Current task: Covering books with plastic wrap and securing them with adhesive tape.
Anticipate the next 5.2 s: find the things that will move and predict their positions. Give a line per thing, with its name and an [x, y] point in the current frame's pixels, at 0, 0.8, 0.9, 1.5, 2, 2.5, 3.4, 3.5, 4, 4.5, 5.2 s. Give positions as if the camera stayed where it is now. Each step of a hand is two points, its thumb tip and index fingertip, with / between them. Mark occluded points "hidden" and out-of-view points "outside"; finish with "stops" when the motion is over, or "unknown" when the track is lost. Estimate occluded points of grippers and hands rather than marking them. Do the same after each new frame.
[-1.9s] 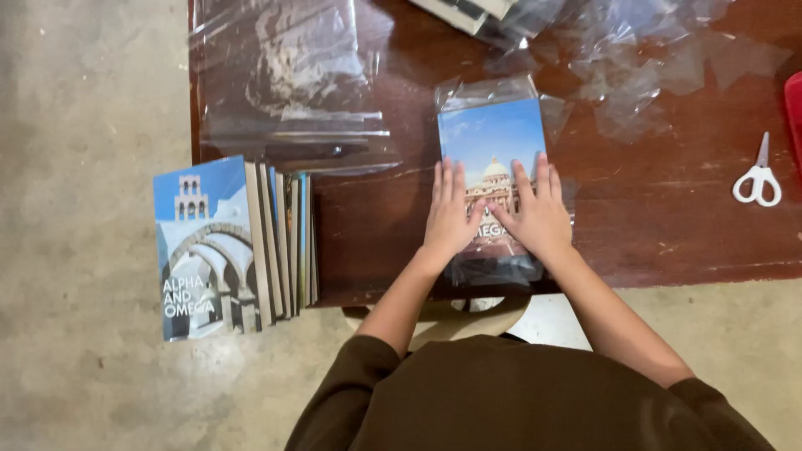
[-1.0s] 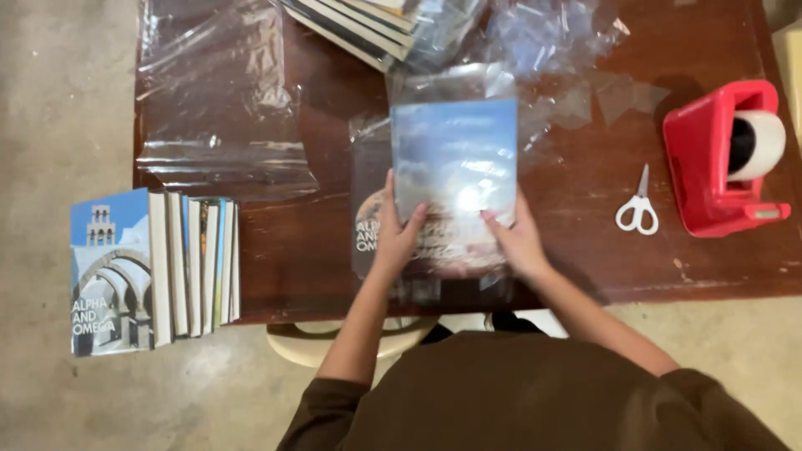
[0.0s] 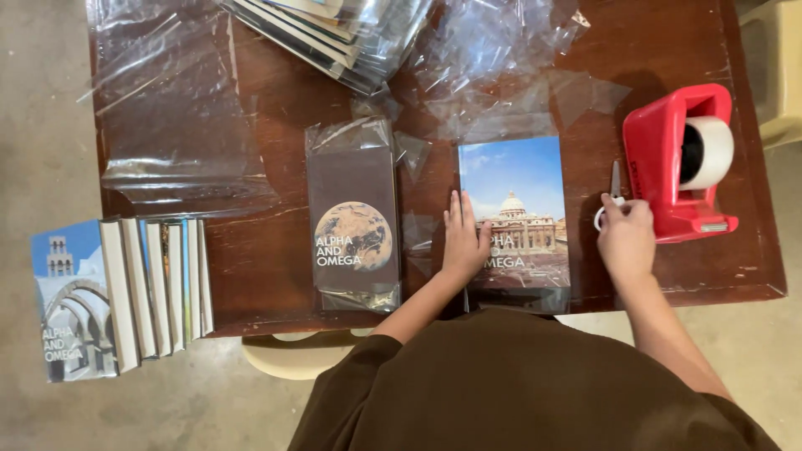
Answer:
Alpha and Omega book with basilica cover: [514, 215] [532, 216] [532, 215] [527, 212] [555, 221] [555, 221] [555, 221] [555, 221] [555, 221] [555, 221] [531, 210]
white-handled scissors: [614, 200] [623, 142] [627, 140] [588, 157] [611, 147] [613, 157] [611, 157] [604, 156] [591, 155] [578, 152] [575, 202]
left hand: [488, 223]/[465, 192] [499, 216]/[468, 184] [499, 215]/[467, 183] [496, 216]/[465, 184] [552, 124]/[564, 115] [564, 147]/[566, 153] [560, 149]/[563, 152] [558, 150]/[562, 155] [557, 151]/[560, 155] [520, 89]/[523, 72] [499, 214]/[460, 196]
right hand: [605, 218]/[603, 196] [596, 139]/[605, 134] [600, 138]/[610, 133] [560, 156]/[574, 150] [589, 175]/[590, 162] [597, 190]/[593, 173] [592, 190]/[588, 174] [585, 188]/[584, 173] [578, 184]/[576, 173] [566, 179]/[568, 176] [544, 221]/[567, 200]

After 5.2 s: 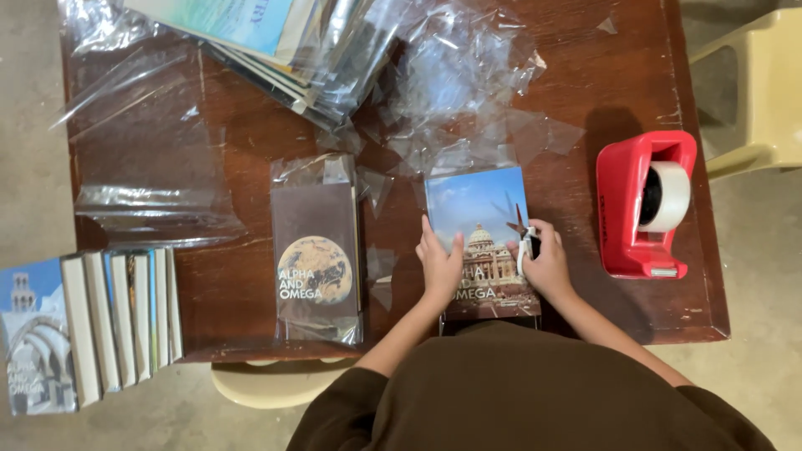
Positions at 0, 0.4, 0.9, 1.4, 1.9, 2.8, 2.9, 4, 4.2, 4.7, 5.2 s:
Alpha and Omega book with basilica cover: [482, 243] [497, 250] [535, 234] [543, 253] [519, 248] [523, 251] [523, 251] [523, 251] [523, 251] [523, 251] [512, 251]
white-handled scissors: [524, 238] [540, 230] [593, 202] [527, 222] [533, 225] [466, 207] [464, 205] [458, 194] [459, 191] [502, 193] [530, 251]
left hand: [461, 237]/[425, 216] [460, 214]/[449, 214] [492, 187]/[469, 177] [469, 170]/[509, 159] [478, 179]/[460, 171] [473, 169]/[469, 172] [474, 172]/[469, 173] [465, 172]/[461, 178] [459, 170]/[458, 178] [444, 150]/[438, 150] [494, 274]/[473, 242]
right hand: [506, 244]/[530, 222] [519, 241]/[540, 218] [554, 215]/[578, 193] [524, 242]/[537, 196] [513, 231]/[520, 216] [477, 182]/[458, 205] [476, 177]/[456, 199] [467, 165]/[452, 184] [466, 162]/[452, 183] [492, 172]/[483, 192] [522, 261]/[527, 235]

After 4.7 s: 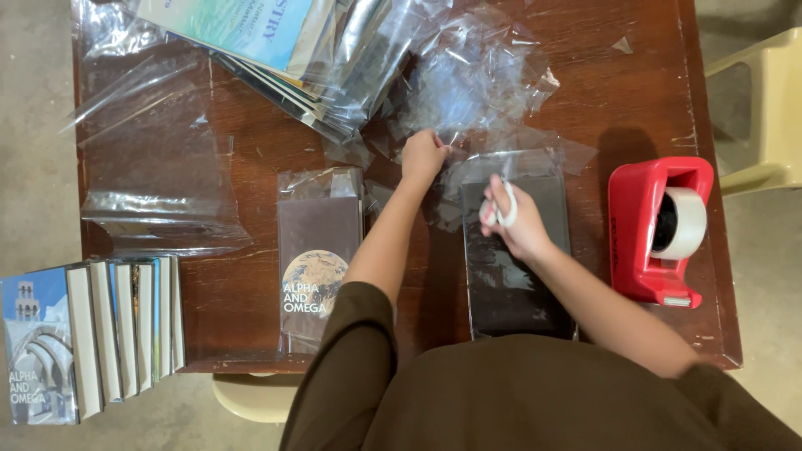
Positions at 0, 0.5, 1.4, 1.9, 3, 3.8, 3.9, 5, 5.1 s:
Alpha and Omega book with basilica cover: [518, 257] [520, 259] [525, 280] stops
white-handled scissors: [505, 194] [532, 253] [549, 337] [543, 322] [526, 309] [517, 303] [515, 303] [545, 277] [536, 251]
left hand: [446, 152]/[441, 152] [496, 276]/[474, 243] [506, 301]/[506, 297] [508, 302]/[506, 303] [509, 306]/[506, 307] [505, 304]/[505, 307] [506, 305]/[505, 306] [460, 268]/[458, 261] [454, 232]/[430, 215]
right hand: [495, 173]/[485, 193] [524, 264]/[529, 238] [544, 360]/[545, 346] [533, 336]/[543, 338] [517, 324]/[527, 322] [508, 319]/[518, 316] [507, 318]/[518, 315] [535, 293]/[545, 294] [524, 270]/[529, 252]

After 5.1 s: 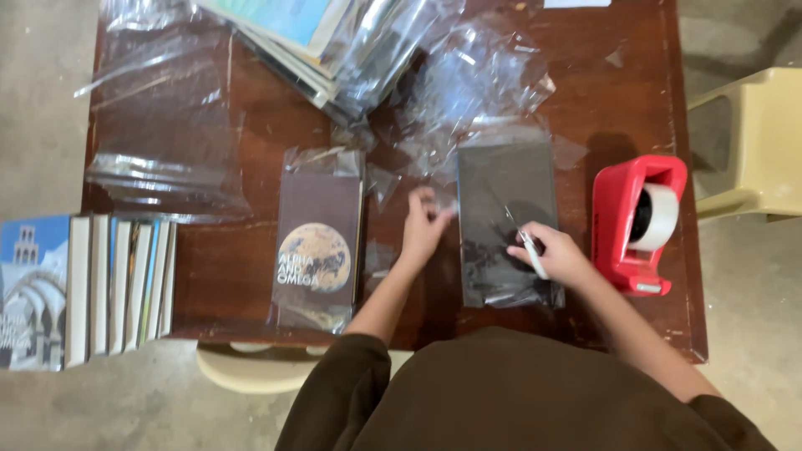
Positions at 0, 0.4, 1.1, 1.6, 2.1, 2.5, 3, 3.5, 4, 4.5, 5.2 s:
Alpha and Omega book with basilica cover: [508, 219] [508, 219] [508, 219] [508, 219] [508, 215] [512, 216] [508, 246] [520, 267] [525, 262] stops
white-handled scissors: [525, 239] [512, 252] [518, 241] [552, 232] [565, 210] [575, 180] [584, 242] [536, 248] [477, 235] [471, 216] [469, 213]
left hand: [452, 213]/[431, 195] [472, 126]/[460, 122] [443, 102]/[444, 95] [431, 146]/[415, 107] [471, 245]/[475, 220] [474, 246]/[474, 219] [472, 220]/[466, 198] [485, 216]/[479, 215] [474, 188]/[470, 191] stops
right hand: [512, 256]/[518, 241] [504, 258]/[509, 239] [507, 246]/[513, 229] [538, 234]/[561, 216] [537, 216]/[563, 205] [551, 187]/[561, 164] [565, 233]/[565, 249] [521, 228]/[512, 248] [484, 212]/[464, 236] [478, 195]/[457, 214] [477, 187]/[460, 205]

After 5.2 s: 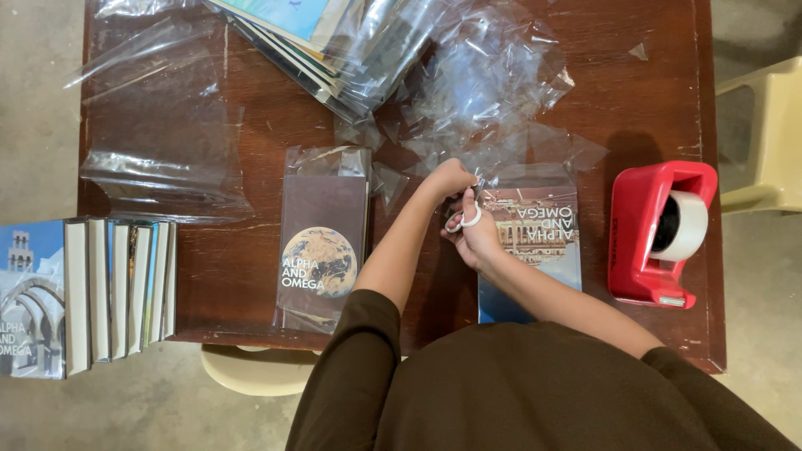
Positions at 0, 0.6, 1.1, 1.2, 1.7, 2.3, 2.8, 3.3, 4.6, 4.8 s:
Alpha and Omega book with basilica cover: [529, 257] [529, 257] [529, 257] [529, 257] [522, 269] [531, 268] [541, 258] [568, 277] [587, 253] [610, 245]
white-handled scissors: [467, 213] [483, 190] [534, 249] [551, 262] [577, 234] [596, 229] [635, 270] [664, 265] [720, 206] [710, 207]
red tape dispenser: [660, 233] [660, 233] [660, 233] [660, 233] [660, 233] [660, 233] [660, 233] [660, 233] [696, 237] [702, 245]
left hand: [473, 183]/[467, 188] [460, 182]/[457, 185] [450, 138]/[444, 103] [447, 144]/[441, 108] [494, 269]/[466, 240] [502, 269]/[467, 234] [470, 223]/[475, 232] [603, 302]/[571, 260] [605, 259]/[551, 193] [639, 252]/[572, 187]
right hand: [476, 187]/[458, 205] [492, 165]/[476, 188] [507, 251]/[521, 238] [531, 259]/[553, 233] [552, 232]/[574, 228] [569, 230]/[583, 222] [616, 262]/[613, 254] [641, 302]/[626, 264] [687, 200]/[707, 199] [681, 195]/[696, 198]

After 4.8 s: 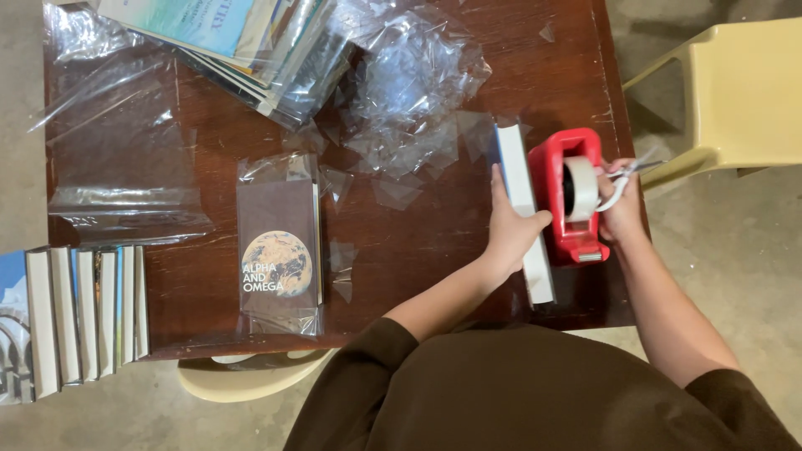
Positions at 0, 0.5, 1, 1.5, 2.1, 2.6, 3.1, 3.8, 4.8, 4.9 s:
Alpha and Omega book with basilica cover: [523, 213] [544, 209] [549, 210] [514, 219] [515, 215] [519, 219] [503, 216] [517, 228] [517, 242] [517, 242]
white-handled scissors: [624, 178] [636, 188] [576, 215] [576, 211] [529, 191] [526, 184] [472, 167] [493, 165] [486, 178] [483, 179]
red tape dispenser: [569, 197] [564, 165] stops
left hand: [548, 217]/[492, 167] [564, 187]/[517, 161] [540, 185]/[521, 162] [435, 221]/[429, 196] [545, 235]/[537, 197] [477, 233]/[442, 203] [553, 253]/[539, 202] [477, 237]/[467, 199] [456, 181]/[458, 177] [455, 181]/[457, 177]
right hand: [598, 169]/[613, 171] [607, 165]/[645, 164] [543, 223]/[577, 192] [552, 229]/[585, 199] [553, 212]/[533, 182] [554, 186]/[528, 169] [464, 185]/[469, 169] [487, 172]/[495, 166] [492, 198]/[488, 192] [490, 198]/[486, 193]

